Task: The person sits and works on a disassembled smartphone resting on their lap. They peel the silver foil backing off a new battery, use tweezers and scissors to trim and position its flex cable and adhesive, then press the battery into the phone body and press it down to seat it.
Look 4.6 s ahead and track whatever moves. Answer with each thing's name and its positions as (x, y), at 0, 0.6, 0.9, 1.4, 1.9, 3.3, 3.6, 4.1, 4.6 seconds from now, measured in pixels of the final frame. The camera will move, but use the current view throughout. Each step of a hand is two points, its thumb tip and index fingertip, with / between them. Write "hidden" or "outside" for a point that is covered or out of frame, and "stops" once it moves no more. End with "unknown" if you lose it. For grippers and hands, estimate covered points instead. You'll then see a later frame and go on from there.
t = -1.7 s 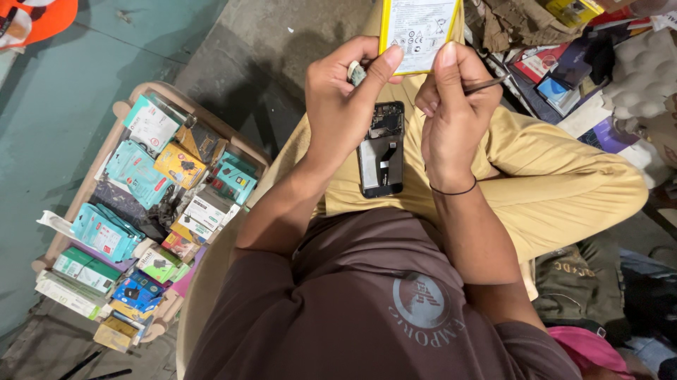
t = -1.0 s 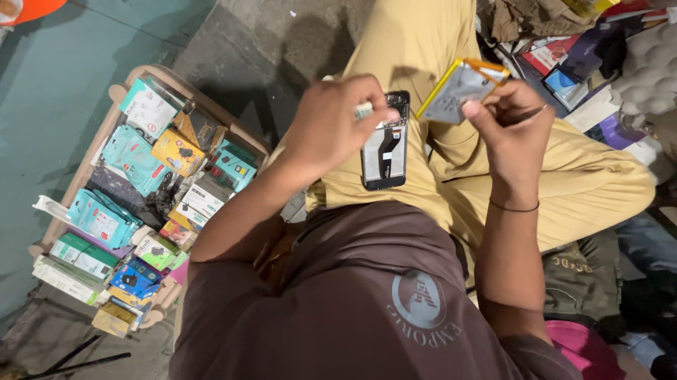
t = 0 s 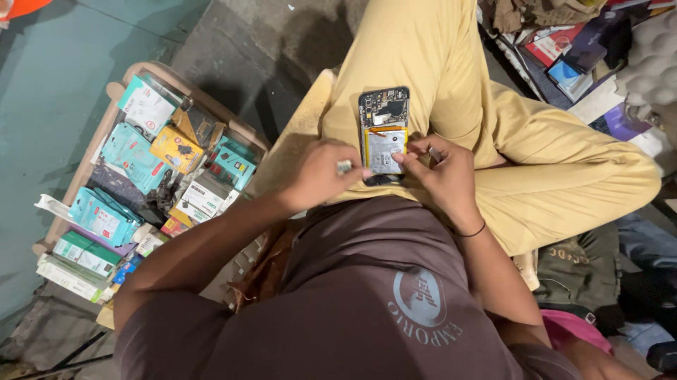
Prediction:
yellow-edged phone battery: (385, 151) (389, 140) (372, 100) (365, 99) (366, 103) (345, 132) (331, 136) (329, 143) (331, 145)
opened black smartphone: (384, 135) (389, 124) (365, 78) (357, 74) (361, 80) (337, 115) (320, 122) (320, 127) (322, 129)
metal tweezers: (435, 156) (440, 144) (447, 86) (441, 91) (439, 107) (413, 126) (398, 126) (396, 128) (397, 132)
small glue tube: (344, 167) (340, 139) (333, 120) (317, 71) (322, 71) (300, 95) (286, 103) (286, 112) (287, 117)
left hand: (367, 175)/(361, 169) (368, 140)/(358, 129) (340, 75)/(349, 56) (364, 60)/(365, 42) (376, 65)/(373, 46) (353, 94)/(352, 78) (335, 97)/(333, 82) (334, 106)/(330, 95) (334, 112)/(328, 98)
right hand: (398, 157)/(411, 151) (397, 145)/(409, 125) (390, 100)/(396, 79) (383, 101)/(392, 77) (383, 104)/(394, 83) (360, 131)/(370, 110) (347, 135)/(354, 118) (346, 131)/(351, 121) (346, 134)/(353, 126)

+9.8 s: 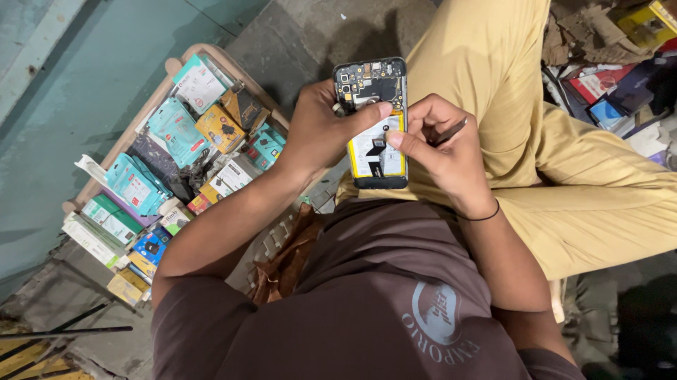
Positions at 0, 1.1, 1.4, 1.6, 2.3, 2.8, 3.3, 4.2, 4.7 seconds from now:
yellow-edged phone battery: (377, 144) (375, 144) (380, 145) (386, 148) (390, 158) (396, 162) (398, 162) (397, 164) (389, 165)
opened black smartphone: (374, 123) (373, 124) (379, 123) (385, 125) (391, 132) (397, 137) (398, 139) (399, 141) (392, 138)
metal tweezers: (446, 134) (443, 140) (454, 134) (465, 137) (440, 211) (439, 213) (440, 216) (438, 217) (435, 207)
small glue tube: (337, 108) (337, 109) (339, 110) (344, 122) (348, 147) (353, 156) (353, 159) (355, 163) (351, 156)
left hand: (385, 109)/(384, 96) (387, 113)/(384, 98) (388, 112)/(387, 98) (392, 127)/(397, 112) (399, 138)/(404, 114) (404, 144)/(407, 113) (402, 143)/(409, 123) (404, 147)/(408, 125) (400, 142)/(406, 122)
right hand: (392, 135)/(403, 128) (390, 138)/(403, 130) (398, 138)/(410, 129) (405, 138)/(417, 128) (414, 147)/(422, 129) (415, 149)/(425, 133) (414, 151)/(426, 137) (415, 151)/(426, 136) (413, 147)/(423, 129)

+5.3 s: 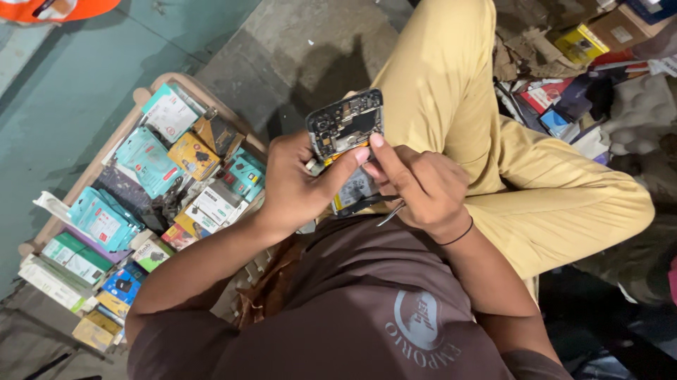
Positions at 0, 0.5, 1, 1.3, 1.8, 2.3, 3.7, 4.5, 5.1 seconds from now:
metal tweezers: (392, 213) (386, 212) (387, 212) (385, 211) (384, 210) (380, 216) (385, 216) (406, 211) (432, 163)
small glue tube: (314, 166) (311, 166) (310, 166) (309, 167) (308, 165) (306, 165) (314, 155) (312, 157) (313, 137)
left hand: (359, 151)/(362, 139) (358, 154)/(362, 147) (357, 154)/(361, 145) (356, 154)/(361, 147) (355, 153)/(360, 144) (355, 154)/(360, 145) (361, 148)/(365, 139) (359, 149)/(363, 138) (362, 141)/(362, 121)
right hand: (374, 157)/(378, 137) (373, 159)/(375, 136) (374, 158)/(373, 137) (377, 157)/(371, 135) (377, 155)/(371, 133) (375, 158)/(372, 132) (385, 159)/(379, 134) (382, 161)/(392, 135) (377, 155)/(380, 142)

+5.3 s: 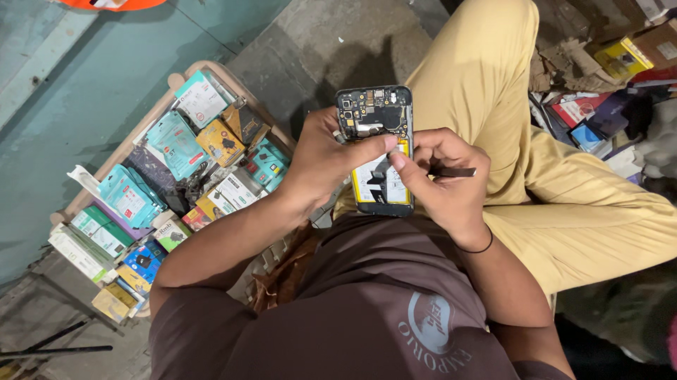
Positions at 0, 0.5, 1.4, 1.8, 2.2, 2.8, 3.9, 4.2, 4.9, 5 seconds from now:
opened black smartphone: (379, 151) (377, 153) (377, 148) (390, 146) (393, 146) (391, 147) (385, 149) (388, 152) stops
small glue tube: (338, 134) (337, 134) (337, 130) (349, 161) (355, 153) (347, 139) (346, 139) (350, 145) stops
left hand: (389, 142)/(391, 124) (389, 145)/(390, 128) (392, 135)/(393, 124) (391, 141)/(393, 120) (404, 160)/(400, 119) (391, 146)/(396, 129) (393, 149)/(394, 131) stops
right hand: (399, 157)/(405, 146) (396, 160)/(405, 151) (394, 163)/(404, 144) (403, 158)/(419, 144) (406, 158)/(423, 144) (403, 160)/(420, 147) (401, 169)/(414, 151) stops

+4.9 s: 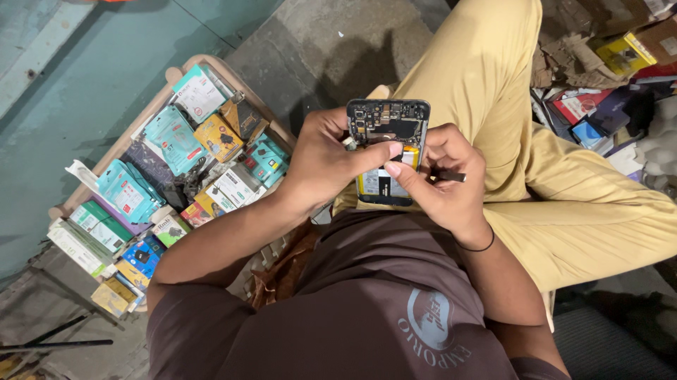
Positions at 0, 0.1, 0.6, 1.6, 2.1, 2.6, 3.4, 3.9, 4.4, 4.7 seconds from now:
yellow-edged phone battery: (387, 171) (387, 171) (387, 170) (390, 175) (386, 176) (383, 175) (389, 181) (401, 181) (412, 188) (405, 195)
opened black smartphone: (387, 151) (387, 151) (387, 149) (390, 156) (387, 157) (384, 156) (392, 162) (405, 160) (423, 171) (426, 175)
metal tweezers: (446, 175) (445, 175) (446, 172) (449, 177) (443, 180) (443, 176) (450, 192) (467, 187) (491, 230) (477, 236)
small glue tube: (349, 141) (349, 142) (350, 141) (351, 148) (348, 147) (344, 144) (351, 160) (361, 169) (372, 199) (373, 207)
left hand: (393, 149)/(397, 130) (393, 148)/(397, 130) (396, 147)/(399, 128) (398, 158)/(401, 132) (394, 156)/(398, 133) (393, 150)/(397, 130) (397, 165)/(398, 151) (406, 168)/(411, 152) (416, 190)/(410, 174) (419, 196)/(403, 183)
right hand: (393, 165)/(413, 150) (393, 166)/(412, 150) (394, 163)/(414, 149) (394, 171)/(416, 152) (391, 171)/(411, 154) (391, 170)/(407, 150) (400, 175)/(421, 160) (417, 174)/(448, 142) (428, 177)/(449, 170) (433, 178)/(451, 177)

